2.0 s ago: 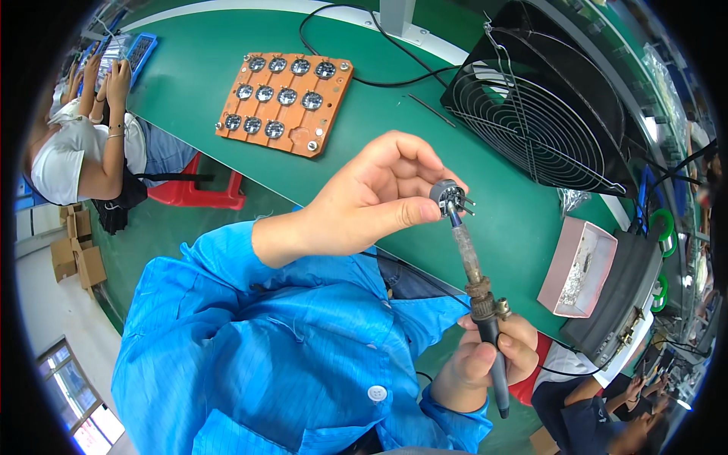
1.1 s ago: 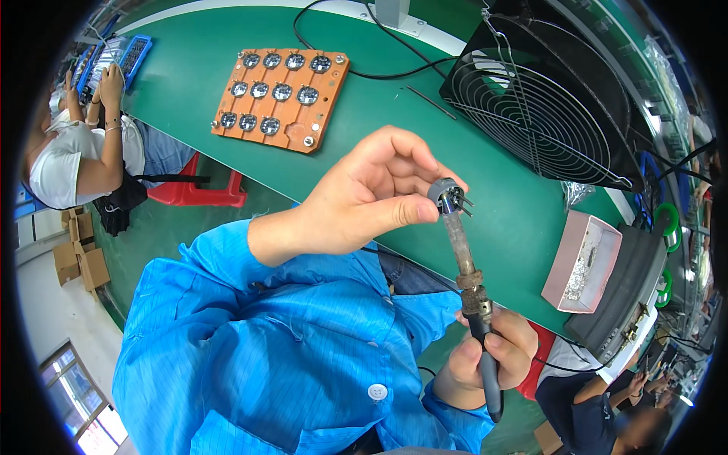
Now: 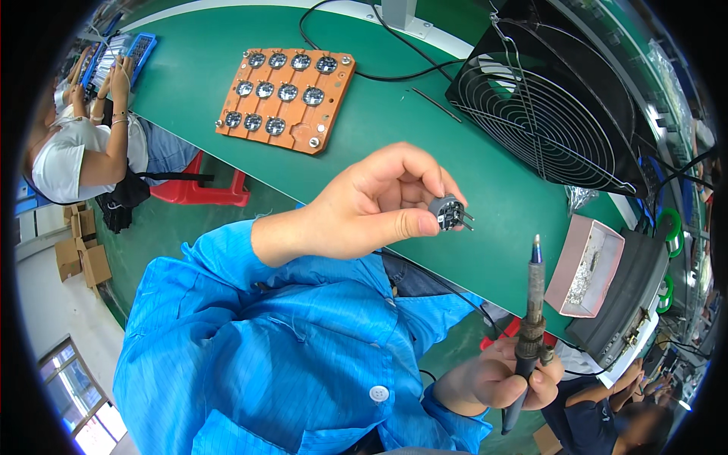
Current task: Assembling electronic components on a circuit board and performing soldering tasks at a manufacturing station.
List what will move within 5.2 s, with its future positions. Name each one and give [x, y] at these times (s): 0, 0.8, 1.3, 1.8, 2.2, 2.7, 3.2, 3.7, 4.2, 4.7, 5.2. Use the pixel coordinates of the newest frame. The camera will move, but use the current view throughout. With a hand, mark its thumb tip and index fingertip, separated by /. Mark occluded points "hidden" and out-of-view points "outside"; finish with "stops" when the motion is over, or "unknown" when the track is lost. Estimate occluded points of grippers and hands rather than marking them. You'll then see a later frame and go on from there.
soldering iron: [531, 330] [472, 316] [508, 342] [553, 314] [539, 268] [544, 266] [551, 265] [562, 264] [565, 262] [564, 255] [550, 255]
small gray plug with circuit board: [448, 213] [448, 226] [442, 235] [436, 239] [423, 234] [341, 176] [296, 132] [289, 128] stops
orange fixture board: [286, 99] [286, 99] [286, 99] [286, 99] [286, 99] [286, 99] [286, 99] [295, 101] [290, 101] [294, 99] [231, 38]
left hand: [431, 228]/[439, 189] [432, 245]/[438, 204] [427, 251]/[435, 215] [422, 261]/[448, 204] [415, 261]/[448, 184] [342, 193]/[357, 174] [299, 147]/[306, 120] [260, 148]/[238, 103] [262, 152]/[246, 113] [266, 146]/[248, 112] [228, 68]/[204, 62]
right hand: [515, 388]/[541, 366] [454, 360]/[490, 358] [489, 391]/[518, 374] [541, 367]/[558, 349] [548, 295]/[545, 284] [554, 294]/[547, 283] [563, 290]/[555, 281] [573, 287]/[563, 277] [576, 282]/[566, 273] [575, 275]/[566, 268] [566, 279]/[561, 268]

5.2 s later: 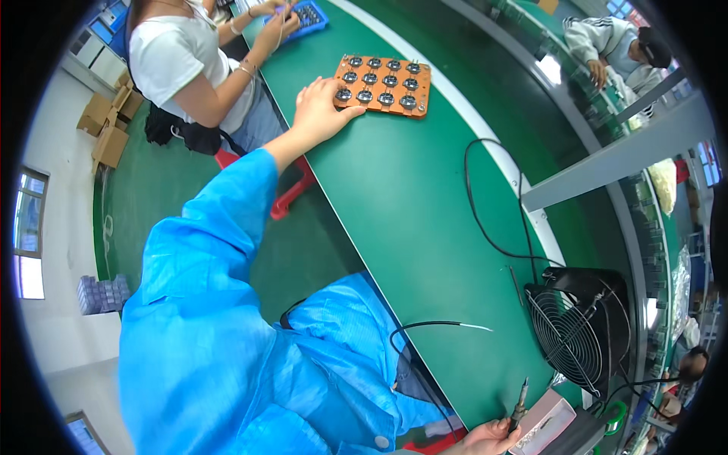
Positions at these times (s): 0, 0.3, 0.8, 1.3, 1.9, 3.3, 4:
soldering iron: [518, 412] [515, 410] [517, 412] [562, 427] [566, 413] [562, 418] [562, 418]
orange fixture board: [382, 85] [375, 50] stops
blue tray of plug components: hidden [624, 319] [624, 319] [624, 319] [624, 319] [602, 273] [641, 208]
left hand: [362, 111]/[346, 86] [369, 72]/[340, 60] [451, 103]/[454, 86] [459, 94]/[453, 85] [457, 96]/[450, 88] [593, 244]/[579, 251] [623, 192]/[622, 191]
right hand: [522, 432]/[521, 423] [515, 429]/[514, 423] [514, 433]/[513, 422] [549, 447]/[552, 434] [547, 438]/[551, 417] [487, 410]/[492, 410] [490, 406]/[493, 405]

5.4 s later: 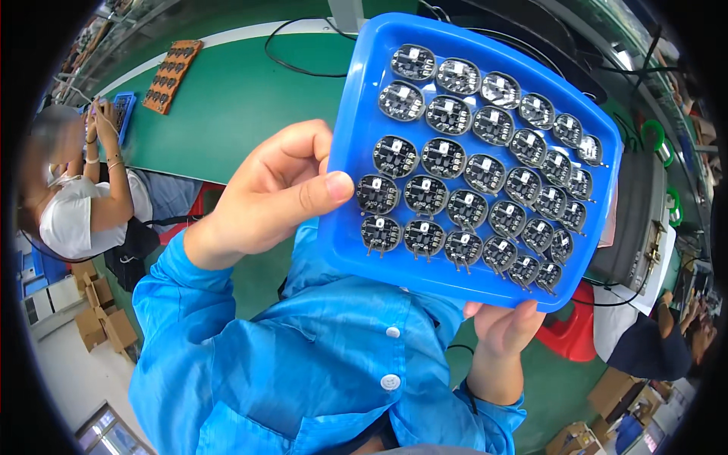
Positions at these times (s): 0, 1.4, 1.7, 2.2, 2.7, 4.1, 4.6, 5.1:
blue tray of plug components: [472, 165] [672, 309] [684, 305] hidden hidden hidden hidden hidden
left hand: [349, 180]/[332, 181] [275, 99]/[280, 109] [276, 100]/[280, 112] [249, 70]/[245, 72] [254, 35]/[250, 36] [247, 24]/[242, 24] [241, 25]/[236, 26] [239, 25]/[235, 27]
right hand: [542, 306]/[526, 249] [651, 348]/[656, 333] [662, 340]/[665, 320] [500, 265]/[489, 222] [323, 237]/[309, 210] unknown

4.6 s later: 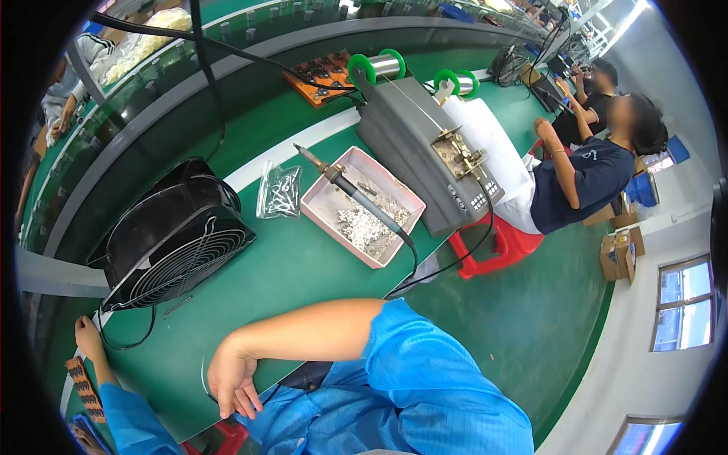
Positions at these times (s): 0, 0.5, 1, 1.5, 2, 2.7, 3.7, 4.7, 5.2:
right hand: [227, 418]/[239, 416] [225, 416]/[236, 414] [229, 414]/[239, 413] [230, 414]/[239, 412] [229, 413]/[223, 406] [234, 414]/[232, 417] [316, 438]/[305, 423] [364, 417]/[329, 413] [367, 402]/[333, 406]

